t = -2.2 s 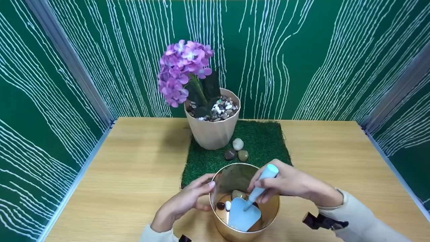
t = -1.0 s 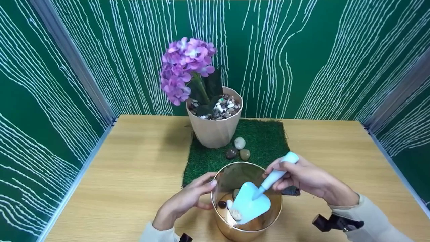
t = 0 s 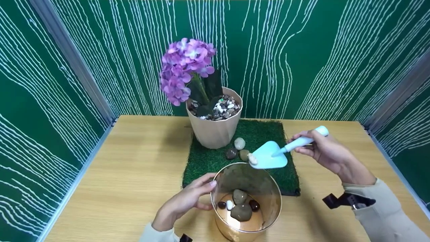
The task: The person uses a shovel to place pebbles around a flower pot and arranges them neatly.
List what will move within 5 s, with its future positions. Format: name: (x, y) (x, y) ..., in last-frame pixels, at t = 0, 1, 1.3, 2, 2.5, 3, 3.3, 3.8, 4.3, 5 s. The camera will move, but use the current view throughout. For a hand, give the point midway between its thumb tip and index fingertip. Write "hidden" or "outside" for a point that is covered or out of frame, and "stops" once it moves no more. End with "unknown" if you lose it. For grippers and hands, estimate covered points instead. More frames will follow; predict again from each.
light blue toy shovel: (282, 150) (278, 146) (274, 147) (275, 145) (284, 142) (288, 147) (284, 152) (272, 163) (259, 183) (252, 192)
small beige pebble: (253, 159) (252, 145) (251, 145) (248, 148) stops
right hand: (306, 135) (299, 138) (293, 140) (291, 138) (306, 134) (311, 136) (308, 139) (292, 152) (269, 177) (260, 190)

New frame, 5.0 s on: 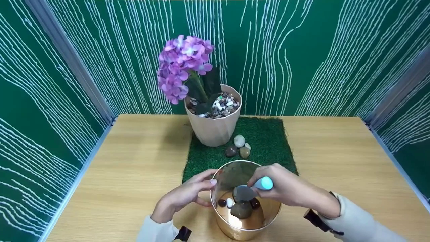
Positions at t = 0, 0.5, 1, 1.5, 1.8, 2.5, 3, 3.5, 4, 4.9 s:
light blue toy shovel: (251, 190) (251, 201) (248, 209) (247, 210) (247, 209) (246, 207) (246, 205) (248, 201) (253, 197) (259, 196)
large brown pebble: (241, 210) (241, 221) (243, 225) hidden hidden hidden hidden (238, 225) (238, 222) (239, 219)
right hand: (260, 188) (258, 196) (253, 203) (251, 206) (250, 205) (249, 202) (252, 198) (256, 189) (266, 182) (274, 177)

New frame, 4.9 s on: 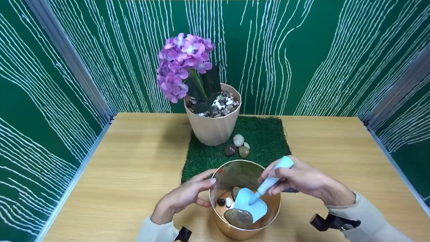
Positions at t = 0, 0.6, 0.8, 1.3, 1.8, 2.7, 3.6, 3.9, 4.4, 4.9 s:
light blue toy shovel: (258, 195) (260, 193) (261, 193) (262, 192) (269, 174) (288, 142) (278, 141) (277, 140) (274, 140) (274, 139)
large brown pebble: (238, 218) (238, 217) (240, 216) (240, 213) (244, 191) (257, 146) (254, 139) (253, 138) (249, 138) (249, 138)
right hand: (273, 176) (276, 174) (278, 174) (279, 172) (287, 156) (306, 130) (297, 134) (294, 134) (291, 134) (288, 133)

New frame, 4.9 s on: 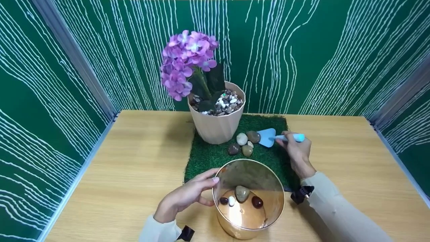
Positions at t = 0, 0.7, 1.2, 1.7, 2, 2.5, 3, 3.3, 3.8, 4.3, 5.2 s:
light blue toy shovel: (278, 138) (283, 137) (291, 136) (295, 142) (293, 150) (276, 165) (257, 182) (246, 184) (238, 186) (236, 188) (239, 206)
right hand: (293, 132) (299, 131) (310, 129) (319, 132) (317, 139) (294, 155) (264, 178) (254, 180) (243, 182) (243, 182) (244, 201)

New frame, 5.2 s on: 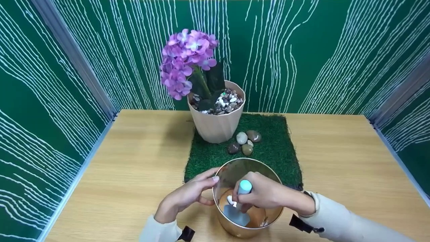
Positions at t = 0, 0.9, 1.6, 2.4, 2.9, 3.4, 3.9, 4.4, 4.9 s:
light blue toy shovel: (239, 205) (253, 197) (258, 195) (269, 181) (279, 166) (285, 155) (293, 142) (293, 142) (285, 145)
small dark pebble: hidden (237, 223) (238, 222) (243, 207) (249, 187) (255, 171) (261, 151) (263, 144) (259, 146)
right hand: (244, 200) (263, 181) (274, 175) (286, 160) (297, 147) (307, 137) (315, 127) (314, 131) (304, 137)

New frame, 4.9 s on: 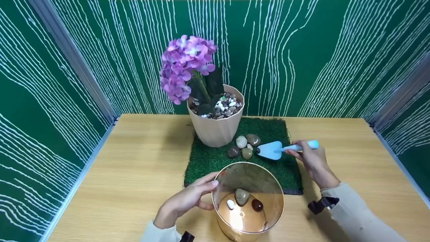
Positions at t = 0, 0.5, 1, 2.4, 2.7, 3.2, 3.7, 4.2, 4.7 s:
light blue toy shovel: (284, 149) (282, 149) (291, 140) (268, 170) (261, 176) (251, 185) (244, 188) (239, 193) (238, 204)
small white pebble: (230, 204) (230, 204) (230, 204) (230, 204) (230, 204) (230, 204) (230, 204) (229, 207) (227, 221)
right hand: (304, 141) (301, 142) (312, 132) (288, 155) (276, 164) (259, 179) (251, 184) (246, 190) (245, 198)

